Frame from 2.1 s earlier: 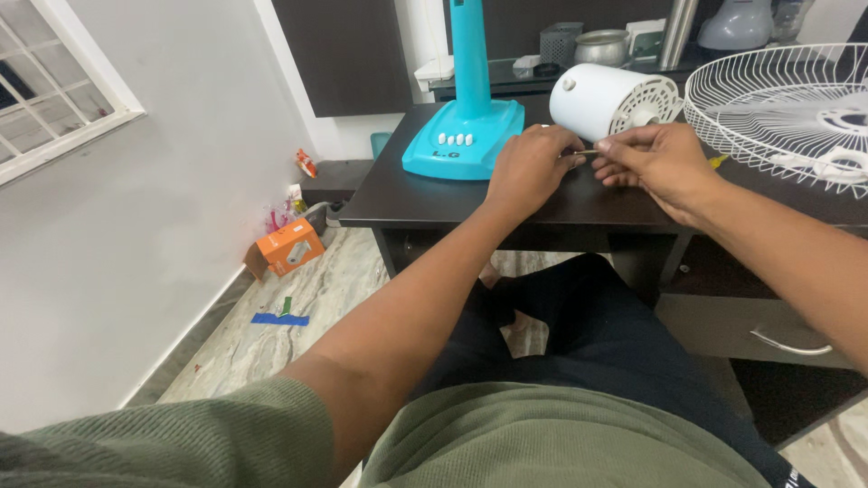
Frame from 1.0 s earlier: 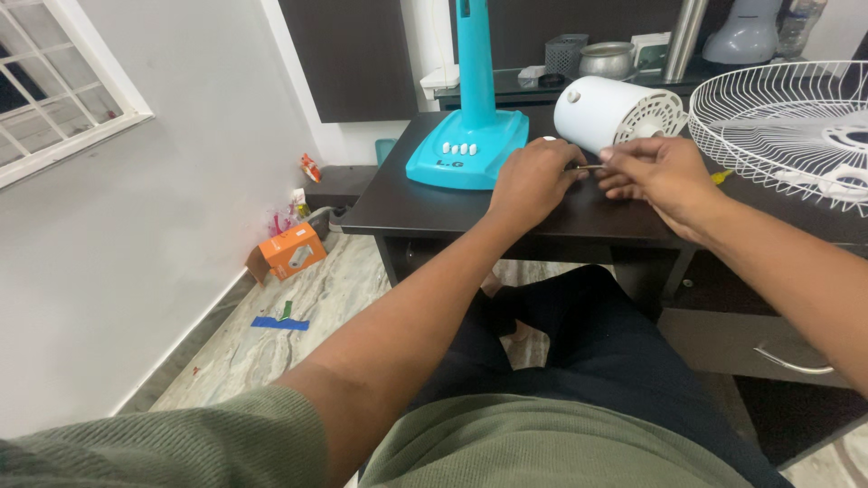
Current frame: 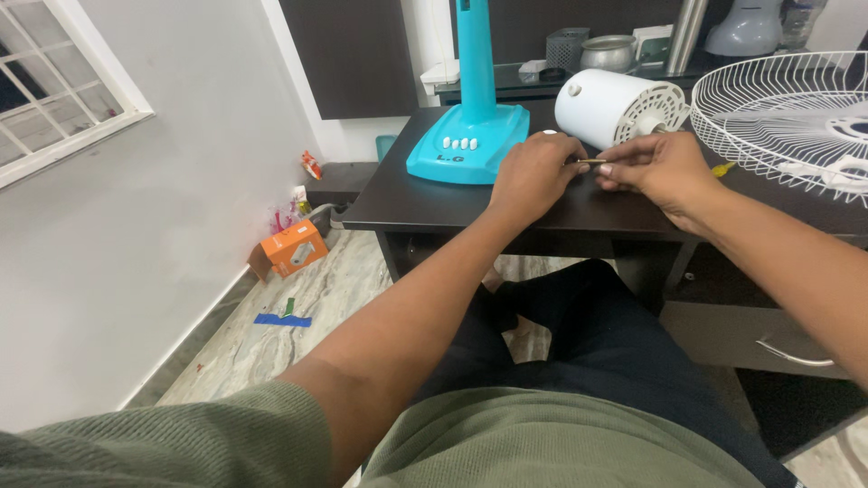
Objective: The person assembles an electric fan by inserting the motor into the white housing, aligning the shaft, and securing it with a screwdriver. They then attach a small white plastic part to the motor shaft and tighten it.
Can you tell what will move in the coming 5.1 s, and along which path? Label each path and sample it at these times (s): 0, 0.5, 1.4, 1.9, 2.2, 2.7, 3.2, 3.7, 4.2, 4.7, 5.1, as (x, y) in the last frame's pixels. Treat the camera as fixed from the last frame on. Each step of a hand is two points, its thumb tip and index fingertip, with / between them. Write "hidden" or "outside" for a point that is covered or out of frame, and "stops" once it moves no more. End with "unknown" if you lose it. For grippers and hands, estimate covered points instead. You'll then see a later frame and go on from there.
small white plastic bracket: hidden (570, 160) (570, 160) (557, 153) (550, 119) (557, 134) (558, 135) (563, 134) (564, 133) (558, 127) (551, 129)
thin metal bolt: (590, 160) (583, 148) (609, 139) (625, 133) (621, 134) (610, 131) (573, 121) (575, 123) (566, 119) (546, 113) hidden
left hand: (587, 168)/(578, 163) (582, 156)/(573, 153) (536, 154)/(541, 98) (551, 163)/(550, 138) (540, 113)/(533, 103) (558, 135)/(549, 121) (564, 140)/(555, 127) (569, 140)/(559, 115) (562, 133)/(553, 116) (544, 125)/(546, 108) (531, 117)/(539, 113)
right hand: (606, 169)/(602, 160) (620, 165)/(613, 154) (601, 156)/(601, 135) (615, 142)/(622, 130) (616, 137)/(624, 130) (615, 139)/(615, 126) (582, 132)/(583, 124) (579, 133)/(582, 122) (583, 125)/(587, 114) (629, 142)/(627, 131) (616, 167)/(608, 151)

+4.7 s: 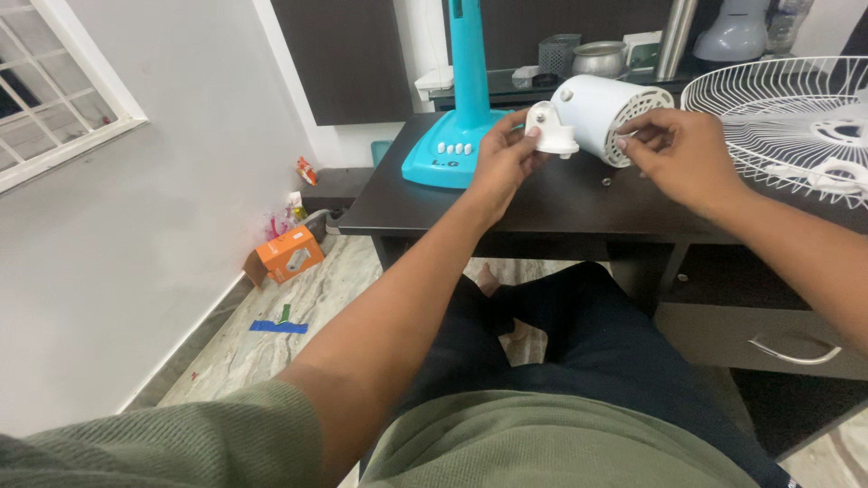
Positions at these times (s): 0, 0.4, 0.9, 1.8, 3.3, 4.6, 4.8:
small white plastic bracket: (551, 131) (544, 133) (509, 102) (520, 117) (551, 143) (568, 145) (571, 148)
thin metal bolt: (540, 118) hidden hidden hidden hidden (561, 129) (561, 132)
left hand: (537, 129)/(540, 113) (525, 121)/(532, 118) (490, 88)/(519, 74) (497, 102)/(526, 89) (534, 126)/(554, 124) (554, 136)/(556, 128) (556, 139)/(558, 131)
right hand: (622, 146)/(619, 135) (609, 170)/(601, 155) (613, 169)/(603, 154) (610, 188)/(597, 173) (596, 176)/(591, 163) (566, 142)/(561, 130) (565, 141)/(565, 131)

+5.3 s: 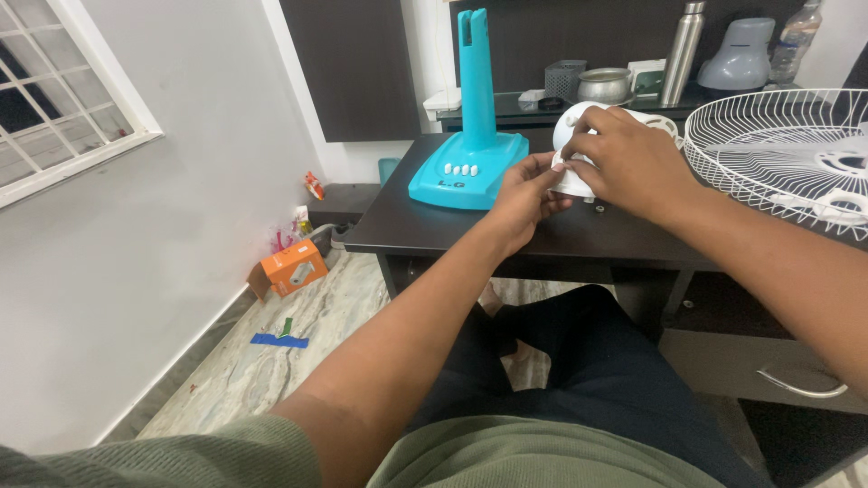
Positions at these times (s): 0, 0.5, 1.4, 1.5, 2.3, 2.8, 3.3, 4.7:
white cylindrical fan motor: (586, 118) (586, 118) (586, 118) (586, 118) (586, 118) (623, 146) (638, 157) (606, 157)
small white plastic bracket: (572, 180) (572, 180) (567, 164) (565, 169) (559, 164) (688, 130) (740, 126) (768, 168)
left hand: (561, 164)/(565, 159) (561, 164)/(565, 160) (562, 148)/(558, 146) (562, 154)/(558, 154) (551, 149)/(545, 149) (582, 140)/(594, 77) (584, 194)/(636, 115) (568, 158)/(553, 131)
right hand: (568, 169)/(572, 162) (568, 169)/(571, 161) (598, 149)/(606, 137) (648, 131)/(653, 121) (693, 127)/(695, 117) (691, 139)/(708, 121) (742, 134)/(766, 116) (785, 177)/(798, 151)

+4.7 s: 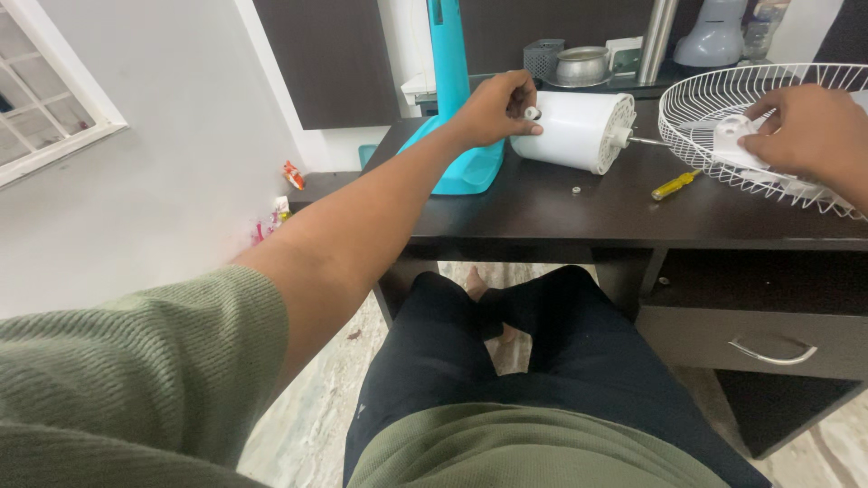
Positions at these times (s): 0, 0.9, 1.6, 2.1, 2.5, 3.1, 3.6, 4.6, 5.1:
white cylindrical fan motor: (572, 131) (576, 127) (578, 119) (538, 111) stops
small white plastic bracket: (736, 141) (737, 137) (690, 106) (591, 113) (527, 126) (536, 140) stops
thin metal bolt: hidden hidden hidden hidden hidden hidden hidden (590, 107) (538, 134)
left hand: (541, 135)/(525, 108) (557, 150)/(559, 106) (542, 147)/(566, 96) (561, 129)/(567, 89) (537, 131)/(529, 123) (535, 129)/(529, 128) (529, 130)/(531, 127) (532, 146)/(524, 124) (536, 151)/(529, 127)
right hand: (752, 149)/(764, 122) (753, 144)/(764, 116) (708, 109)/(720, 86) (617, 115)/(614, 88) (587, 145)/(582, 129) (619, 146)/(615, 129) (719, 161)/(720, 153) (611, 118)/(606, 103) (551, 143)/(547, 134)

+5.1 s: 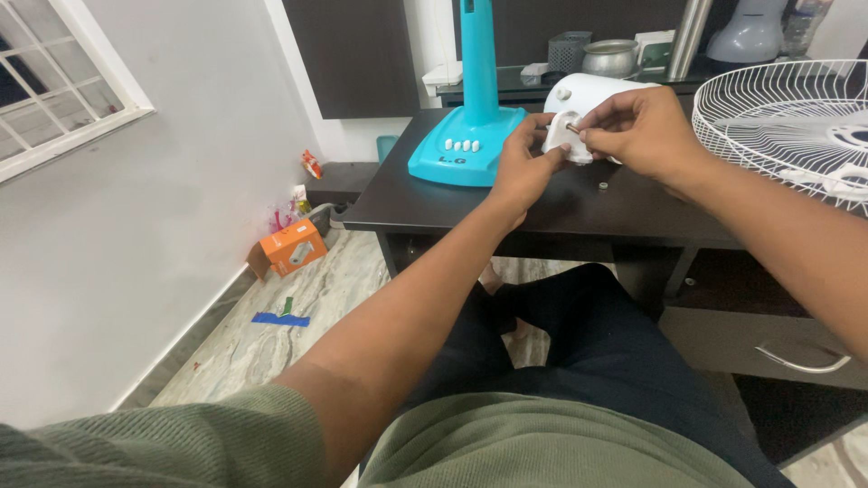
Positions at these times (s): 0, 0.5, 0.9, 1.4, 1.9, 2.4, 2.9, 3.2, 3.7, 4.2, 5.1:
small white plastic bracket: (567, 140) (572, 142) (568, 138) (560, 137) (556, 139) (577, 141) (583, 141) (581, 140) (578, 143) (569, 155) (562, 175)
left hand: (568, 147)/(561, 122) (571, 148)/(568, 118) (559, 131)/(557, 119) (544, 116)/(551, 115) (544, 114)/(550, 116) (571, 127)/(569, 109) (583, 144)/(576, 119) (580, 144)/(577, 123) (578, 145)/(580, 131) (567, 139)/(558, 124) (541, 121)/(537, 119)
right hand: (586, 138)/(582, 130) (582, 131)/(586, 120) (626, 131)/(625, 119) (609, 186)/(600, 175) (608, 179)/(604, 163) (576, 140)/(582, 115) (598, 143)/(597, 124) (593, 141)/(592, 112) (576, 152)/(583, 136) (749, 105)/(762, 97) (720, 109)/(724, 102)

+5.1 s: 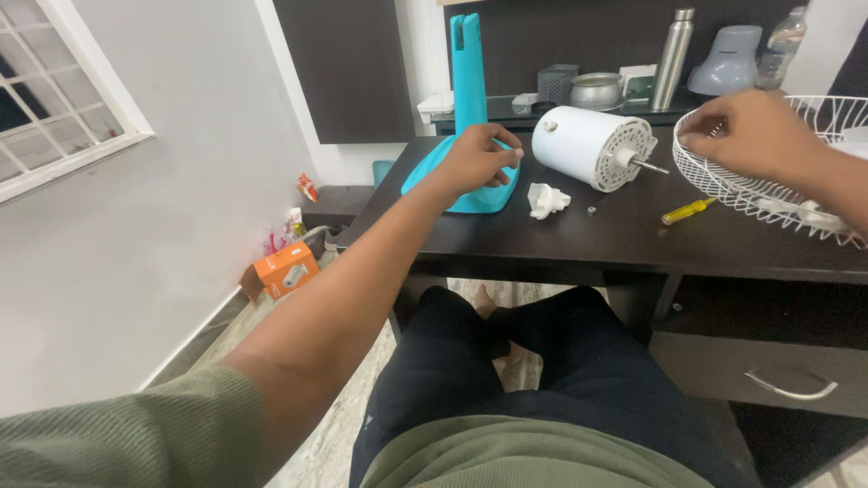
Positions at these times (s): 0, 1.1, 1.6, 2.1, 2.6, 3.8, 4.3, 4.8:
white cylindrical fan motor: (593, 148) (555, 145) (564, 134) (608, 98) (619, 111) (533, 130) (528, 131) (546, 125)
left hand: (521, 153)/(518, 152) (454, 170)/(448, 166) (452, 155)/(449, 150) (485, 154)/(481, 148) (541, 145)/(538, 136) (553, 162)/(504, 105) (551, 167)/(500, 123) (563, 173)/(500, 92)
right hand: (688, 144)/(692, 138) (580, 193)/(607, 113) (588, 152)/(627, 99) (669, 71)/(649, 99) (694, 85)/(646, 114) (604, 100)/(602, 49) (573, 122)/(579, 40) (577, 133)/(580, 55)

